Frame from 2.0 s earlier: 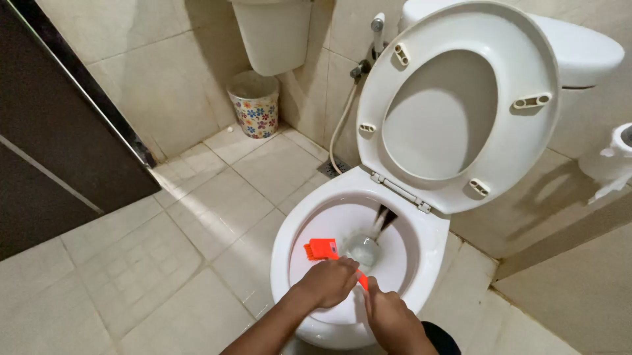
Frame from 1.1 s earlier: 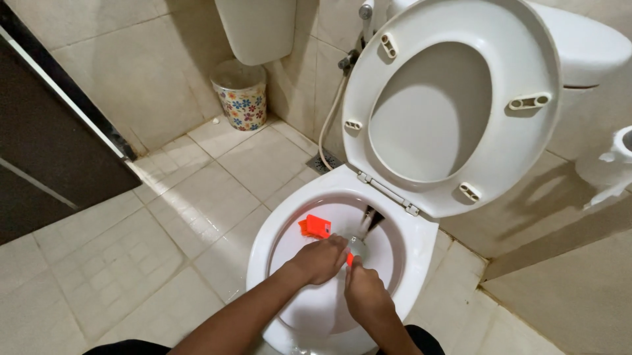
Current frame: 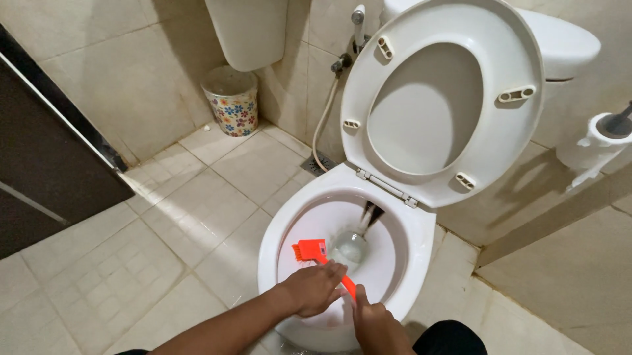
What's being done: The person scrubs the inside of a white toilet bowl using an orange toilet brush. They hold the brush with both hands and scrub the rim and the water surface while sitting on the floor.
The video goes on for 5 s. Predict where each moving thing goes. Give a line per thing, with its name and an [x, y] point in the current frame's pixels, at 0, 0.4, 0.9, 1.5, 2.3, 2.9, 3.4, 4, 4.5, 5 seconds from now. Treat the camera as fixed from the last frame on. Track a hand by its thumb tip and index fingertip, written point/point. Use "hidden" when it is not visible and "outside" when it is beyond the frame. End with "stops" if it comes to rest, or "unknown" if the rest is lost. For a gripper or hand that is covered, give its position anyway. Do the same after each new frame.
orange toilet brush: [330, 266] [331, 249] [329, 250] [335, 262] [333, 257] [336, 258] [339, 238] [341, 240] [342, 242] [340, 247]
left hand: [343, 292]/[341, 267] [340, 271]/[337, 245] [339, 274]/[336, 249] [346, 288]/[342, 261] [343, 283]/[340, 257] [345, 283]/[342, 257] [346, 267]/[344, 240] [343, 265]/[345, 241] [346, 269]/[347, 244] [349, 274]/[348, 247]
right hand: [349, 300]/[358, 294] [348, 278]/[355, 274] [346, 286]/[353, 273] [356, 294]/[363, 283] [350, 291]/[358, 281] [352, 288]/[357, 284] [349, 266]/[355, 267] [353, 270]/[362, 262] [355, 272]/[362, 269] [364, 278]/[366, 262]

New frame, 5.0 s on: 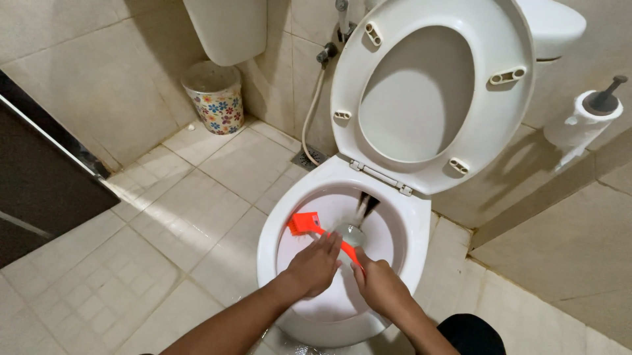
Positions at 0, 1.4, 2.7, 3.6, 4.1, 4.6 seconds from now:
orange toilet brush: [329, 237] [332, 248] [335, 255] [331, 247] [327, 244] [326, 232]
left hand: [339, 262]/[337, 237] [344, 265]/[341, 243] [347, 277]/[342, 250] [340, 264]/[332, 240] [344, 280]/[337, 246] [340, 268]/[333, 236]
right hand: [354, 266]/[355, 249] [363, 272]/[362, 259] [366, 282]/[365, 268] [354, 272]/[357, 259] [351, 269]/[354, 259] [346, 257]/[349, 252]

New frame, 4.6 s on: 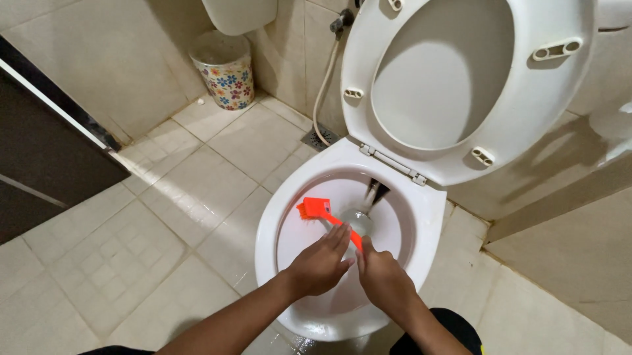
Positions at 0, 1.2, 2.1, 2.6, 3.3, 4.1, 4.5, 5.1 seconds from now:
orange toilet brush: [339, 224] [347, 212] [343, 226] [359, 267] [353, 268] [369, 282] [368, 280] [375, 280]
left hand: [351, 262]/[346, 229] [360, 249]/[357, 219] [349, 258]/[356, 234] [368, 302]/[373, 274] [358, 295]/[367, 274] [369, 307]/[383, 285] [372, 308]/[380, 284] [379, 307]/[387, 284]
right hand: [358, 252]/[362, 247] [363, 242]/[370, 239] [358, 259]/[367, 254] [379, 305]/[385, 293] [372, 314]/[380, 298] [393, 326]/[399, 307] [386, 325]/[395, 311] [397, 326]/[407, 308]

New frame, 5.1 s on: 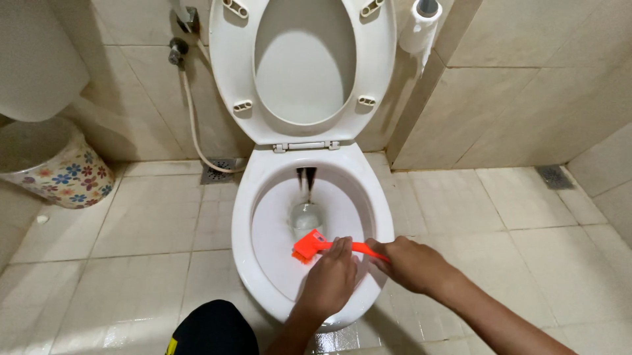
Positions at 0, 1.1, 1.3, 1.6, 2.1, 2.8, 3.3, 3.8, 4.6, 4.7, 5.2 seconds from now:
orange toilet brush: [337, 246] [333, 247] [341, 248] [351, 247] [348, 245] [353, 250] [350, 245] [328, 244] [333, 247] [323, 245] [324, 243]
left hand: [354, 261]/[346, 242] [352, 259]/[343, 238] [358, 260]/[355, 237] [363, 256]/[360, 244] [363, 260]/[353, 238] [369, 265]/[357, 244] [362, 267]/[355, 239] [333, 261]/[331, 238] [336, 263]/[338, 239] [328, 257]/[327, 239] [331, 257]/[325, 238]
right hand: [375, 262]/[371, 245] [369, 265]/[365, 251] [374, 266]/[368, 249] [398, 262]/[386, 247] [387, 257]/[383, 254] [391, 260]/[396, 260] [392, 255]/[382, 244] [368, 257]/[356, 242] [373, 259]/[364, 250] [360, 261]/[350, 244] [360, 257]/[351, 241]

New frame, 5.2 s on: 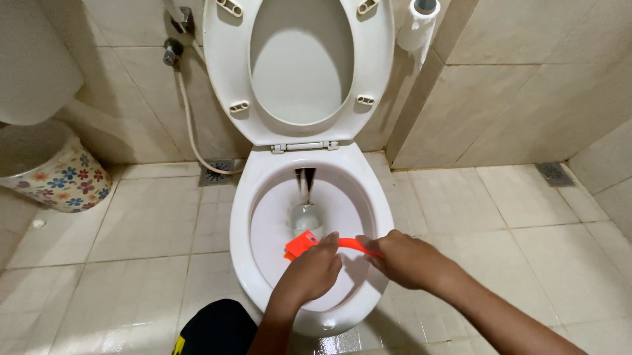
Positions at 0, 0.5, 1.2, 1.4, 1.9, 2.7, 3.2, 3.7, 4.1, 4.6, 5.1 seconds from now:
orange toilet brush: [333, 243] [326, 243] [320, 237] [307, 226] [314, 231] [308, 223] [311, 223] [309, 234] [301, 229] [309, 236] [340, 246]
left hand: [340, 257]/[334, 238] [339, 263]/[330, 237] [337, 266]/[327, 237] [321, 257]/[313, 228] [331, 265]/[326, 234] [326, 263]/[323, 233] [329, 264]/[328, 232] [325, 261]/[322, 226] [320, 255]/[315, 228] [341, 253]/[328, 228] [364, 265]/[358, 237]
right hand: [369, 258]/[360, 241] [359, 260]/[354, 252] [351, 250]/[354, 244] [331, 248]/[332, 240] [345, 240]/[352, 242] [334, 237]/[336, 237] [339, 234]/[341, 232] [348, 246]/[343, 231] [335, 251]/[329, 232] [352, 249]/[341, 235] [385, 252]/[366, 236]

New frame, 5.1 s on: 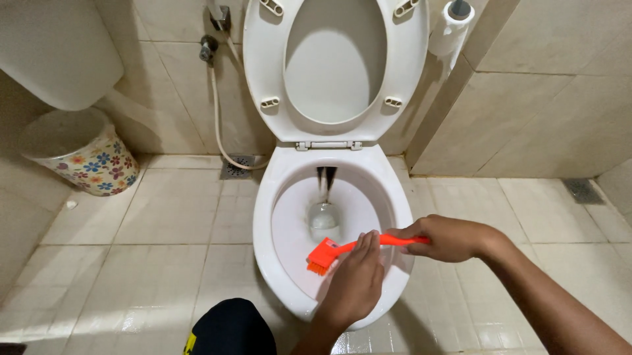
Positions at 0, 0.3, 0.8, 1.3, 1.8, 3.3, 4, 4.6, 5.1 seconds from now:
orange toilet brush: [355, 246] [330, 241] [325, 238] [329, 240] [340, 245] [321, 225] [325, 184] [295, 165] [302, 168]
left hand: [379, 265]/[374, 237] [355, 256]/[348, 233] [352, 254]/[345, 232] [356, 257]/[348, 233] [363, 265]/[356, 236] [339, 247]/[335, 224] [353, 213]/[347, 185] [315, 186]/[310, 165] [321, 186]/[314, 165]
right hand: [401, 253]/[382, 237] [375, 257]/[362, 238] [367, 256]/[358, 240] [369, 255]/[358, 240] [382, 256]/[364, 238] [340, 241]/[341, 239] [362, 214]/[362, 193] [326, 191]/[324, 180] [333, 190]/[328, 179]

